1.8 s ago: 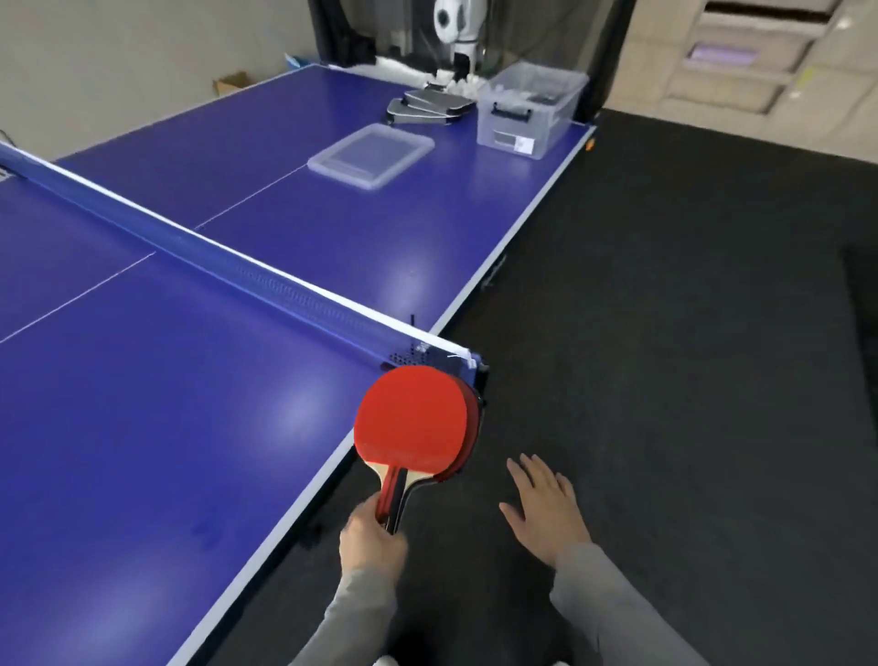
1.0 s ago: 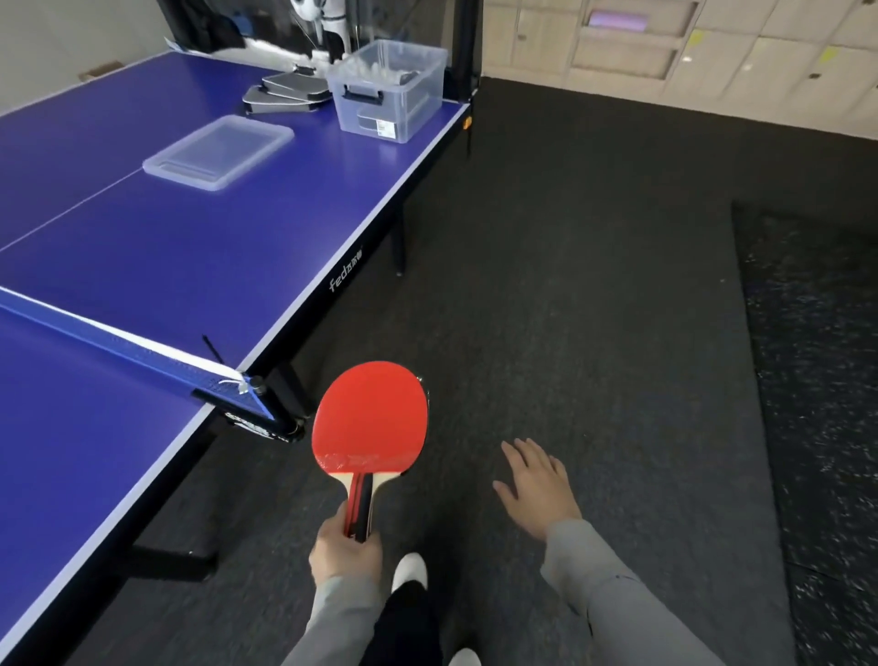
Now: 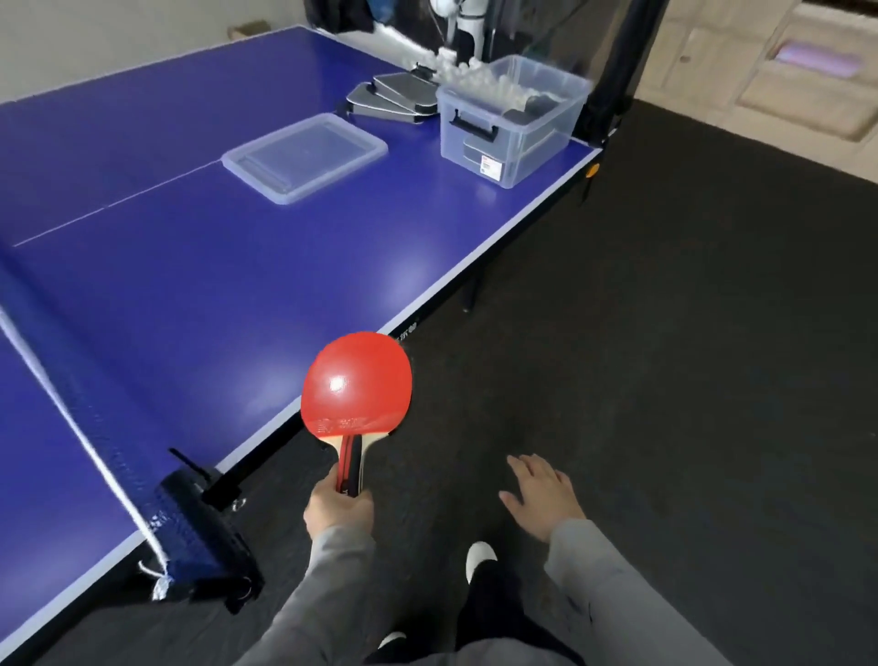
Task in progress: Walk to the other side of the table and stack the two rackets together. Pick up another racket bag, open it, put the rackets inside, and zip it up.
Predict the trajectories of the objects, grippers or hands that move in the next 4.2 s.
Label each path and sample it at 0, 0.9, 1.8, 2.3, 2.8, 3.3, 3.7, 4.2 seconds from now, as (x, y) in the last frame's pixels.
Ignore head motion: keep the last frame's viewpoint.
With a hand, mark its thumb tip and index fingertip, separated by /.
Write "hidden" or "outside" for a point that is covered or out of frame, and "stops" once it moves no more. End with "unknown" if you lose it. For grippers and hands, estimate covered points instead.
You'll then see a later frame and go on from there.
pair of stacked red table tennis rackets: (355, 397) (212, 362) (175, 373) (180, 378) (175, 372) (175, 372) (175, 372) hidden
left hand: (360, 495)/(356, 468) (260, 416)/(261, 408) (216, 413)/(213, 404) (232, 404)/(204, 416) (264, 345)/(218, 348) (324, 260)/(294, 248) (432, 189)/(403, 174) (520, 122)/(493, 104)
right hand: (503, 486)/(511, 449) (391, 345)/(386, 324) (303, 323)/(295, 304) (308, 328)/(300, 309) (323, 311)/(317, 290) (383, 251)/(382, 230) (496, 192)/(495, 171) (590, 143)/(592, 124)

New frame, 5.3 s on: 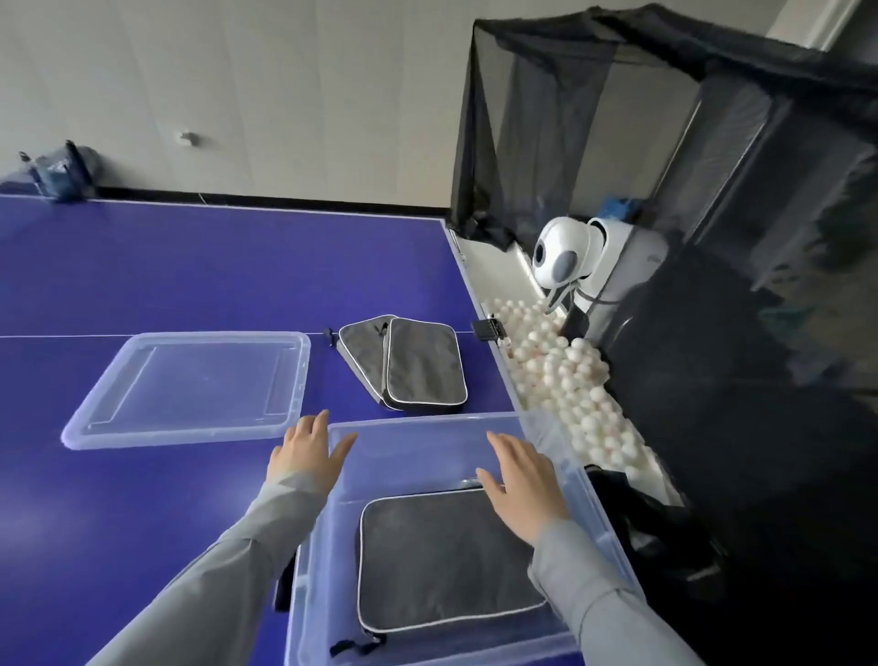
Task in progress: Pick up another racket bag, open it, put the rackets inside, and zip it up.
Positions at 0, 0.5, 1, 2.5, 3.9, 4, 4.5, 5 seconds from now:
gray zippered racket bag with white trim: (424, 363) (424, 363) (424, 363) (426, 337) outside outside outside outside
left hand: (351, 432)/(322, 409) (358, 417)/(337, 432) (358, 423)/(337, 441) (331, 400)/(324, 400) outside outside outside outside
right hand: (480, 463)/(490, 426) (480, 391)/(485, 369) (450, 371)/(467, 368) (459, 339)/(482, 313) outside outside outside outside

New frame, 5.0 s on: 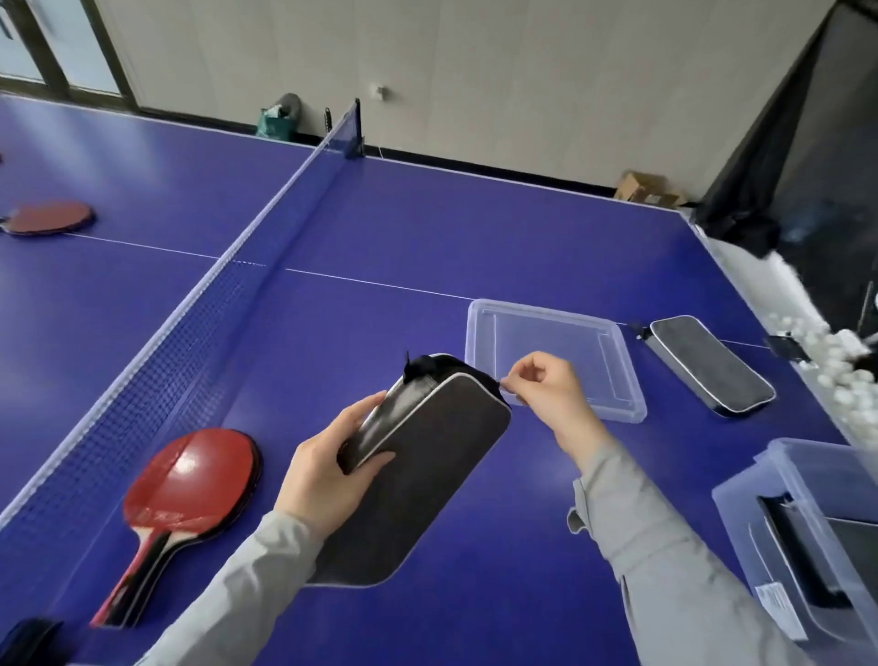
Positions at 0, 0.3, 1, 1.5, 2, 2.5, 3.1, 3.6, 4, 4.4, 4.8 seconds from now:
gray zippered racket bag with white trim: (405, 474) (382, 456) (411, 414) (435, 409) (438, 416) (462, 466) (516, 475) (490, 494) (473, 507) (455, 543) (456, 541)
left hand: (388, 458)/(383, 397) (353, 416)/(344, 363) (358, 382)/(331, 375) (386, 396)/(352, 402) (396, 413)/(363, 424) (411, 430)/(396, 421) (496, 440)/(480, 419) (496, 456)/(493, 439) (394, 471)/(390, 432) (348, 516)/(344, 471) (361, 519)/(346, 469)
right hand: (501, 381)/(512, 381) (510, 399)/(507, 393) (514, 449)/(513, 451) (513, 504)/(514, 505) (470, 513)/(469, 515) (566, 460)/(560, 451) (512, 480)/(526, 460) (499, 487)/(488, 463) (562, 494)/(549, 483) (596, 559)/(583, 551) (579, 554)/(585, 533)

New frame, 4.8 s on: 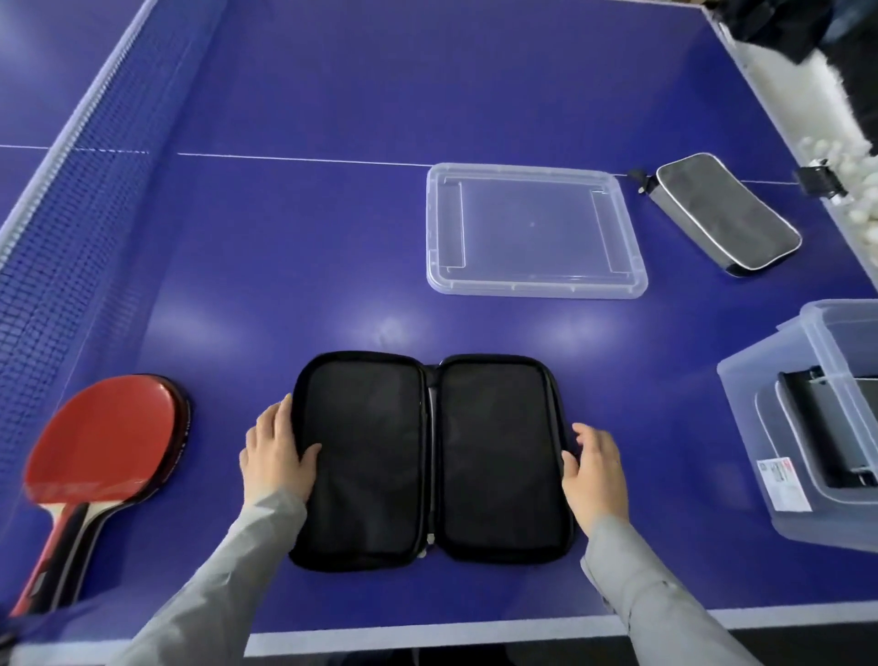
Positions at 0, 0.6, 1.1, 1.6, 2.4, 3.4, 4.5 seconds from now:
pair of stacked red table tennis rackets: (100, 455) (100, 455) (100, 455) (114, 453) (129, 437) (494, 425) (497, 427)
left hand: (319, 453)/(292, 401) (400, 494)/(373, 429) (220, 485)/(178, 457) (111, 546)/(67, 543) (127, 528)/(101, 543) (503, 504)/(482, 501) (487, 511)/(454, 488)
right hand: (568, 455)/(575, 432) (476, 485)/(489, 433) (493, 471)/(519, 421) (498, 483)/(526, 431) (503, 480)/(531, 432) (560, 495)/(570, 444) (562, 499)/(569, 448)

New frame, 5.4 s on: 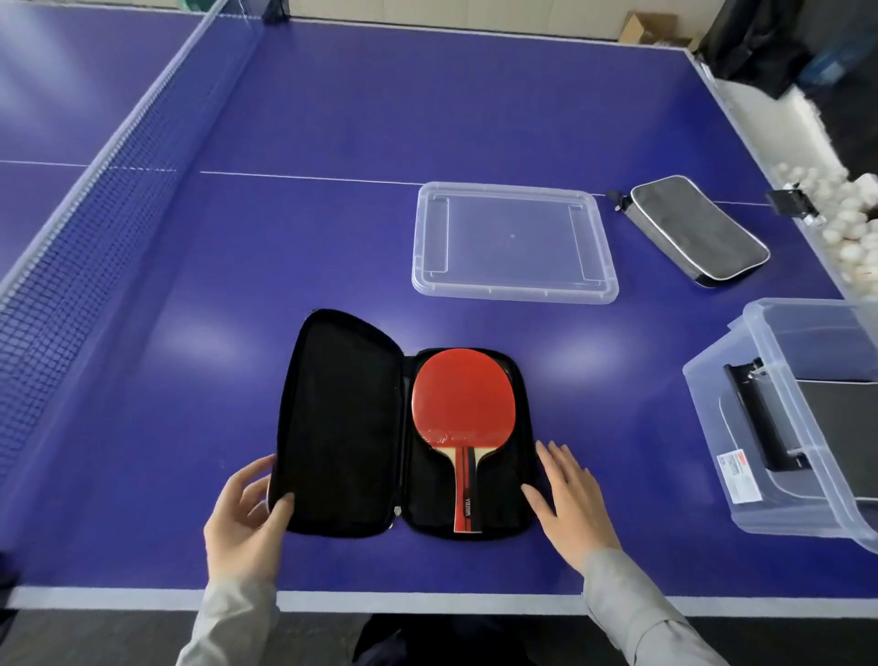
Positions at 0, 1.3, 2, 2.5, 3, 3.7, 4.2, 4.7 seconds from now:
gray zippered racket bag with white trim: (402, 433) (472, 445) (484, 447) (483, 429) (428, 339) (417, 328) (420, 318) (399, 321)
left hand: (293, 494)/(283, 461) (436, 419)/(404, 420) (462, 422)/(434, 415) (459, 410)/(430, 400) (407, 341)/(374, 356) (400, 331)/(363, 352) (399, 324)/(364, 335) (393, 333)/(352, 343)
right hand: (526, 481)/(539, 438) (534, 447)/(539, 432) (545, 445)/(538, 420) (552, 417)/(550, 403) (491, 447)/(510, 446) (480, 449)/(488, 454) (527, 400)/(541, 410) (527, 361)/(539, 374)

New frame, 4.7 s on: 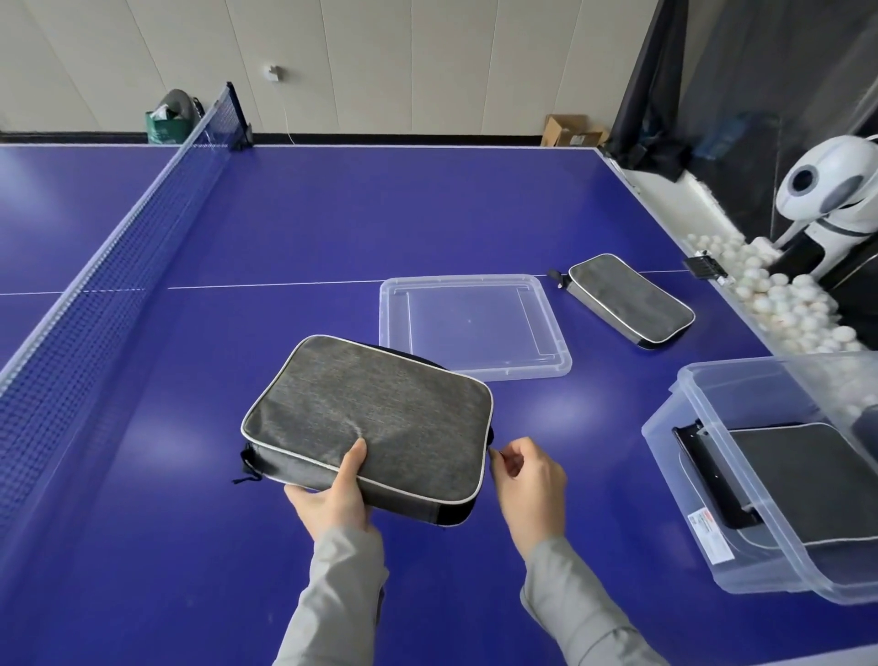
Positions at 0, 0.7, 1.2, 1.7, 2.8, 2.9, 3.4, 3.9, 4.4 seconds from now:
gray zippered racket bag with white trim: (368, 423) (385, 467) (431, 490) (429, 507) (396, 509) (399, 506) (384, 456) (391, 409) (512, 425)
left hand: (362, 440)/(322, 453) (351, 488)/(329, 464) (390, 498)/(371, 443) (401, 512)/(389, 441) (387, 497)/(407, 440) (389, 494)/(406, 438) (349, 450)/(331, 415) (370, 439)/(350, 424) (460, 485)/(445, 461)
right hand: (492, 449)/(505, 461) (507, 450)/(515, 455) (505, 423)/(506, 421) (535, 402)/(532, 398) (472, 397)/(467, 397) (468, 392)/(463, 393) (465, 422)/(487, 382) (480, 448)/(511, 415) (614, 465)/(647, 426)

